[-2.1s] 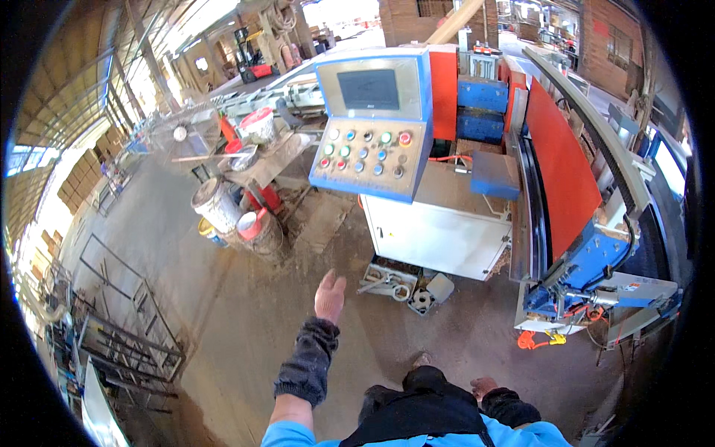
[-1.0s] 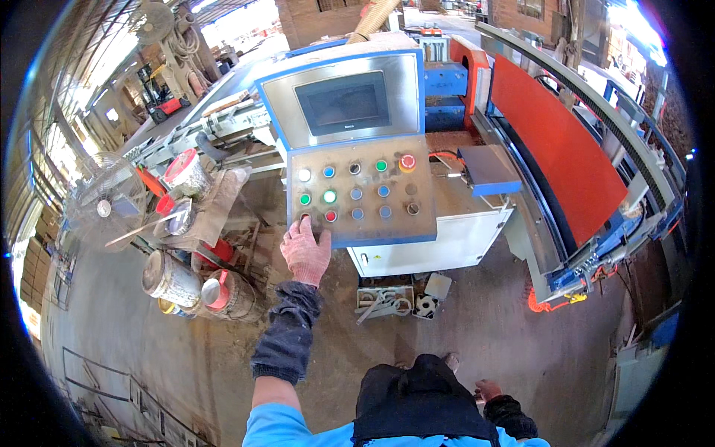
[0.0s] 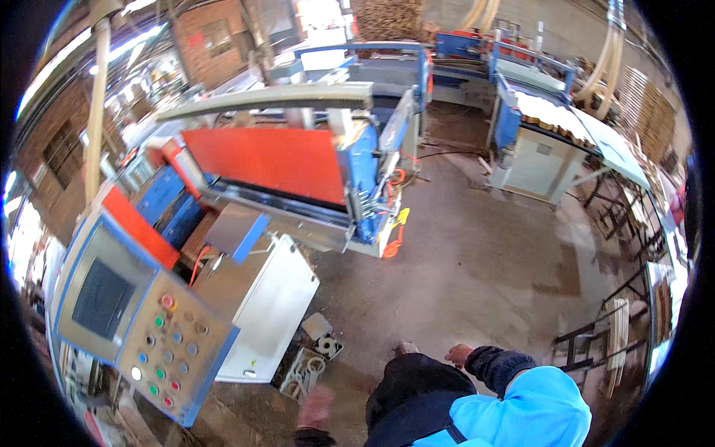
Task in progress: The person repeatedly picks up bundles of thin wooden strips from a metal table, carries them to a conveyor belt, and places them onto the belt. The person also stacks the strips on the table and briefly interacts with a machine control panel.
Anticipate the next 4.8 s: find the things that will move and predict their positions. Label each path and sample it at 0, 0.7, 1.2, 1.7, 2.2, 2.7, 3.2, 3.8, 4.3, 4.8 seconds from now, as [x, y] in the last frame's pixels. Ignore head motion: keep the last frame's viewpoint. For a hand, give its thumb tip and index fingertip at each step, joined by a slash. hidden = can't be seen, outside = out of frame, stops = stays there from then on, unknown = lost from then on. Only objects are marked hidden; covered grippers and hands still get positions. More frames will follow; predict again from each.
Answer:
left hand: [326, 400]/[326, 395] [417, 344]/[416, 348] [471, 305]/[469, 309] [493, 263]/[492, 260] [549, 246]/[543, 248] [569, 239]/[566, 243] [599, 217]/[598, 215] [617, 225]/[614, 226] [630, 234]/[629, 236] [655, 239]/[653, 241]
right hand: [448, 361]/[448, 360] [500, 372]/[498, 364] [523, 342]/[521, 346] [537, 341]/[540, 342] [568, 324]/[566, 327] [603, 270]/[601, 273] [617, 266]/[615, 267] [636, 262]/[635, 264] [648, 265]/[646, 266] [661, 262]/[659, 263]

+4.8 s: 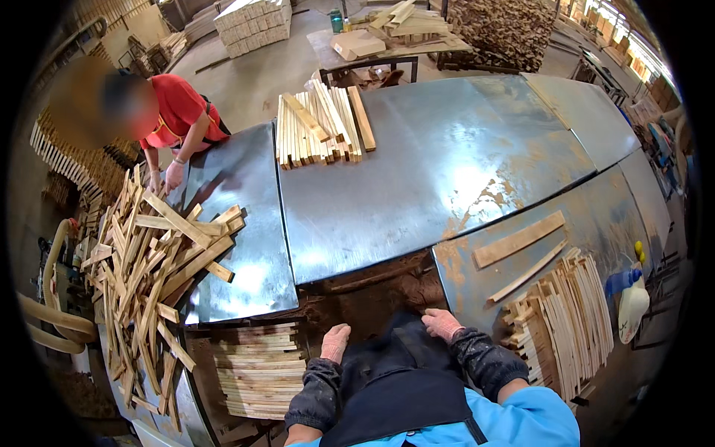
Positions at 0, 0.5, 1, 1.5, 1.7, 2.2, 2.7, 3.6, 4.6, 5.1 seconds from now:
single wooden strip: [305, 116] [305, 116] [305, 116] [305, 114] [318, 111] [330, 128] [335, 137] [378, 205] [392, 253] [427, 261]
bundle of wooden strips: [331, 113] [331, 113] [331, 113] [333, 111] [334, 110] [343, 126] [348, 140] [394, 209] [417, 261] [451, 275]
left hand: [348, 329]/[349, 327] [349, 244]/[344, 246] [330, 165]/[313, 164] [326, 147]/[306, 143] [337, 142]/[324, 144] [357, 173]/[348, 179] [366, 180]/[357, 189] [399, 270]/[391, 271] [397, 275]/[406, 277] [424, 289]/[429, 285]
right hand: [423, 319]/[422, 320] [365, 203]/[371, 197] [351, 162]/[356, 163] [350, 159]/[356, 160] [350, 159]/[355, 158] [365, 190]/[364, 185] [365, 179]/[359, 192] [399, 267]/[390, 274] [413, 310]/[411, 301] [440, 335]/[443, 310]

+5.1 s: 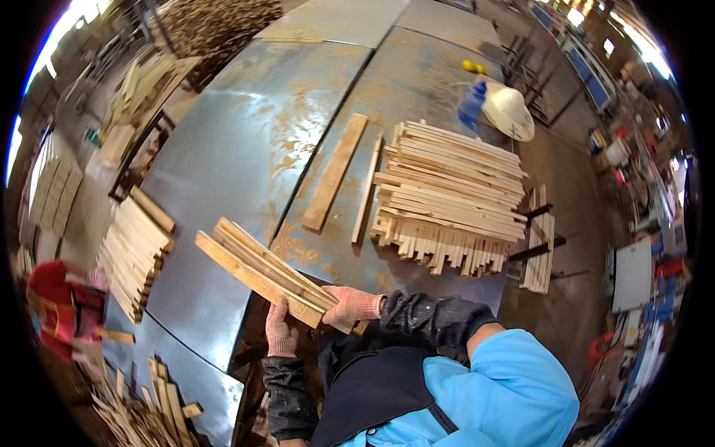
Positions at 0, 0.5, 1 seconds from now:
single wooden strip: [257, 280] [373, 252] [424, 242]
bundle of wooden strips: [281, 274] [453, 172] [539, 219]
left hand: [281, 299]/[287, 290] [410, 277]/[411, 277] [465, 258]/[469, 262]
right hand: [326, 322]/[315, 296] [478, 267]/[489, 228] [518, 289]/[533, 267]

